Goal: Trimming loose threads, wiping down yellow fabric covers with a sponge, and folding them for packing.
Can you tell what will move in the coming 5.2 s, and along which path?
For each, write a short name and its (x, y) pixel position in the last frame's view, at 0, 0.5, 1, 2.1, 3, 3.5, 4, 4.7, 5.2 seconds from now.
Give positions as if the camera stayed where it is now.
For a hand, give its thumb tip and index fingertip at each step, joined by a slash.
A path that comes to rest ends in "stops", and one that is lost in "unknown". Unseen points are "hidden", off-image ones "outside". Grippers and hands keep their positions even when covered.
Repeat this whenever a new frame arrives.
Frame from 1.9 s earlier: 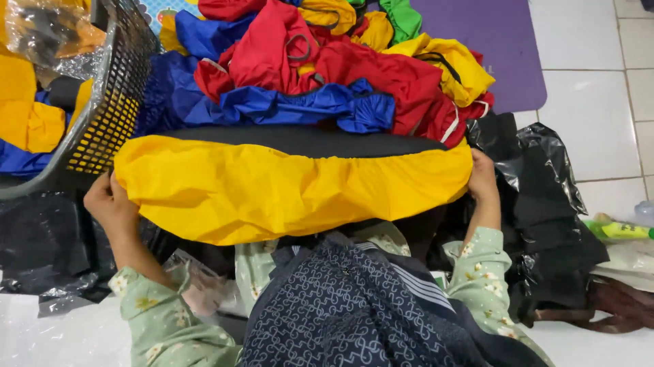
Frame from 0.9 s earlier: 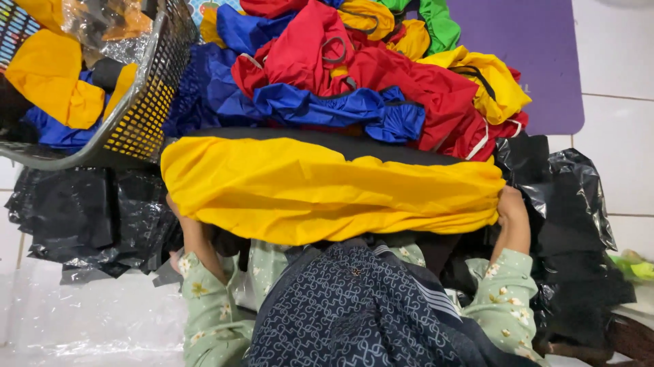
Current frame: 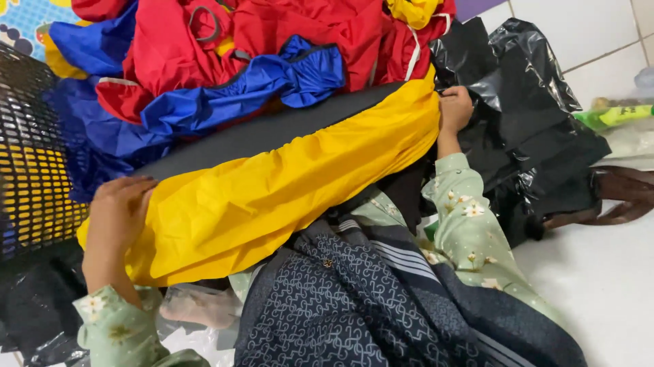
yellow fabric cover: (276, 194) (281, 200) (284, 199) (189, 179) (260, 163) (268, 163) (283, 161) (282, 158) (268, 155)
small yellow sponge: hidden hidden hidden hidden hidden hidden (422, 259) (416, 178) (346, 182)
left hand: (150, 194)/(151, 183) (183, 225)/(179, 214) (155, 200)/(158, 191) (132, 166)/(137, 149) (142, 140)/(138, 136) (139, 163)/(124, 161) (144, 144)/(131, 145) (115, 180)/(113, 172) (123, 205)/(115, 197)
right hand: (442, 97)/(445, 96) (441, 107)/(441, 101) (443, 109)/(444, 101) (226, 105)/(217, 104) (430, 86)/(418, 83) (429, 110)/(422, 105) (429, 154)/(424, 145) (418, 184)/(421, 179) (361, 173)/(345, 164)

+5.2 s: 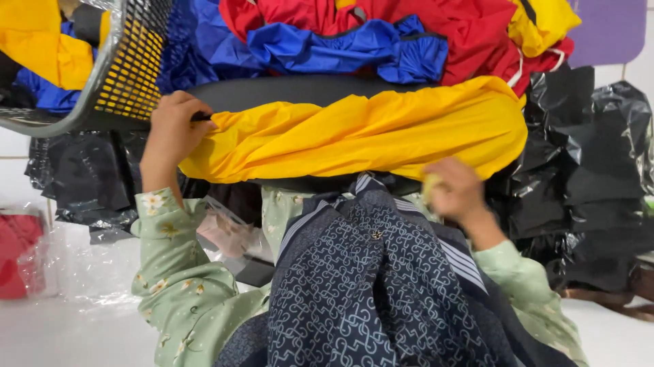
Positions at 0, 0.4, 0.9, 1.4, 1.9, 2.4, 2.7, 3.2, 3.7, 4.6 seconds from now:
small yellow sponge: (431, 186) (398, 190) hidden hidden hidden (491, 165) (397, 164) (417, 156) (387, 147) (458, 50)
left hand: (214, 126)/(211, 117) (198, 121)/(202, 118) (189, 92)/(190, 91) (192, 112)/(198, 109) (327, 181)/(318, 169) (393, 184)/(406, 167) (381, 162)/(383, 141) (391, 169)/(397, 161) (393, 179)/(395, 176) (389, 179)/(388, 177)
right hand: (439, 184)/(427, 169) (387, 179)/(392, 172) (391, 181)/(392, 181) (413, 204)/(418, 209) (415, 194)/(421, 204) (488, 146)/(497, 151) (391, 163)/(407, 157) (415, 160)/(435, 147) (394, 148)/(403, 125) (435, 70)/(449, 52)

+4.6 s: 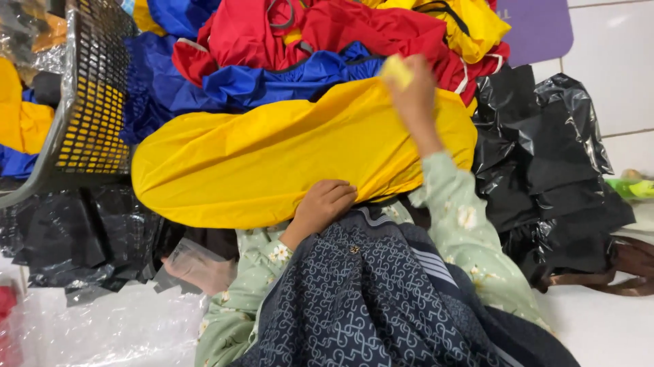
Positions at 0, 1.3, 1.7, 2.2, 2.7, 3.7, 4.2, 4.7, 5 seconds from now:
yellow fabric cover: (301, 156) (294, 155) (281, 157) (290, 163) (281, 163) (291, 162) (299, 165) (306, 161) (304, 164)
small yellow sponge: (396, 71) (101, 183) (315, 181) (224, 187) (105, 172) (233, 106) (173, 120) (331, 157) (103, 173)
left hand: (355, 197)/(355, 194) (127, 191)/(107, 189) (312, 192)/(301, 176) (237, 191)/(201, 183) (111, 180)/(96, 173) (237, 124)/(223, 105) (189, 129)/(187, 124) (326, 177)/(337, 160) (122, 162)/(114, 163)
right hand: (382, 88)/(391, 71) (329, 169)/(341, 148) (331, 168)/(337, 156) (336, 164)/(342, 158) (341, 166)/(341, 160) (345, 162)/(342, 161) (348, 166)/(346, 165) (353, 169)/(350, 165) (348, 167)/(348, 166)

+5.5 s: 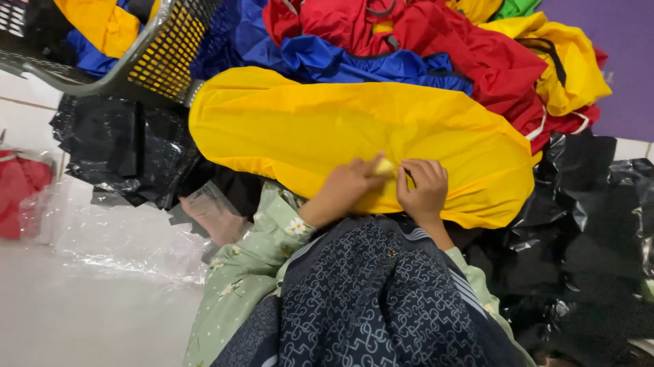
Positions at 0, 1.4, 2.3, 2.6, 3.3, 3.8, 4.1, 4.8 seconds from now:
yellow fabric cover: (360, 143) (361, 137) (363, 142) (363, 143) (372, 137) (383, 139) (379, 145) (381, 146)
small yellow sponge: (383, 167) (381, 166) (395, 178) (581, 186) (546, 215) (415, 228) (413, 217) (426, 211)
left hand: (368, 178)/(378, 175) (377, 189)/(383, 163) (376, 178)/(378, 174) (385, 201)/(378, 178) (373, 155)/(375, 154) (381, 134)/(384, 135) (407, 202)/(420, 195) (408, 223)/(398, 225)
right hand: (400, 167)/(400, 166) (370, 178)/(379, 145) (406, 189)/(403, 170) (563, 195)/(598, 170) (539, 209)/(561, 204) (416, 229)/(419, 218) (417, 219)/(422, 207) (421, 218)/(439, 211)

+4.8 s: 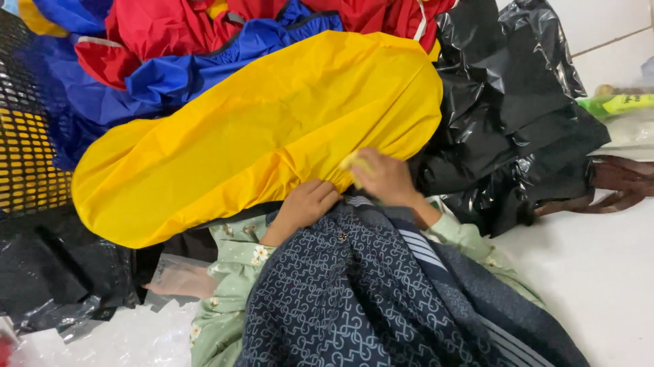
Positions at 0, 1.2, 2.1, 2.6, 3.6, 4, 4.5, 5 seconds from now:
yellow fabric cover: (264, 138) (258, 144) (243, 163) (237, 159) (230, 152) (228, 156) (225, 162) (231, 156)
small yellow sponge: (354, 162) (307, 154) (394, 42) (350, 54) (102, 136) (270, 117) (152, 124) (21, 195)
left hand: (338, 188)/(331, 195) (295, 193)/(295, 186) (302, 193)/(309, 189) (316, 206)/(309, 188) (101, 141)/(78, 130) (261, 128)/(256, 119) (164, 144)/(137, 123) (48, 196)/(14, 200)
right hand: (354, 170)/(364, 155) (319, 151)/(318, 138) (385, 49)/(398, 26) (342, 59)/(353, 40) (307, 141)/(307, 122) (306, 146)/(305, 127) (304, 146)/(303, 129) (307, 142)/(308, 129)

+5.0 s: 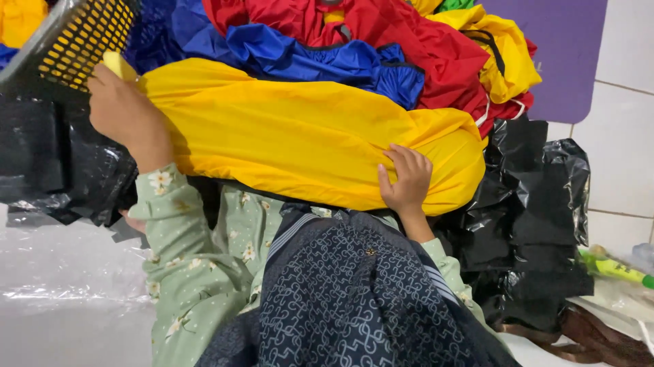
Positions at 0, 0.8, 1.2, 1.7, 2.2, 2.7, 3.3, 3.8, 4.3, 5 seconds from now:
small yellow sponge: (119, 67) (122, 123) (297, 139) (311, 149) (111, 116) (285, 126) (346, 176) (153, 101) hidden hidden
left hand: (136, 81)/(112, 67) (145, 133)/(103, 113) (283, 146)/(281, 135) (306, 158)/(289, 138) (139, 124)/(84, 104) (281, 137)/(284, 124) (339, 182)/(344, 159) (164, 114)/(141, 91) (271, 133)/(270, 119) (279, 124)/(281, 104)
right hand: (378, 162)/(382, 152) (379, 160)/(384, 149) (380, 161)/(383, 151) (386, 160)/(388, 151) (388, 162)/(392, 151) stops

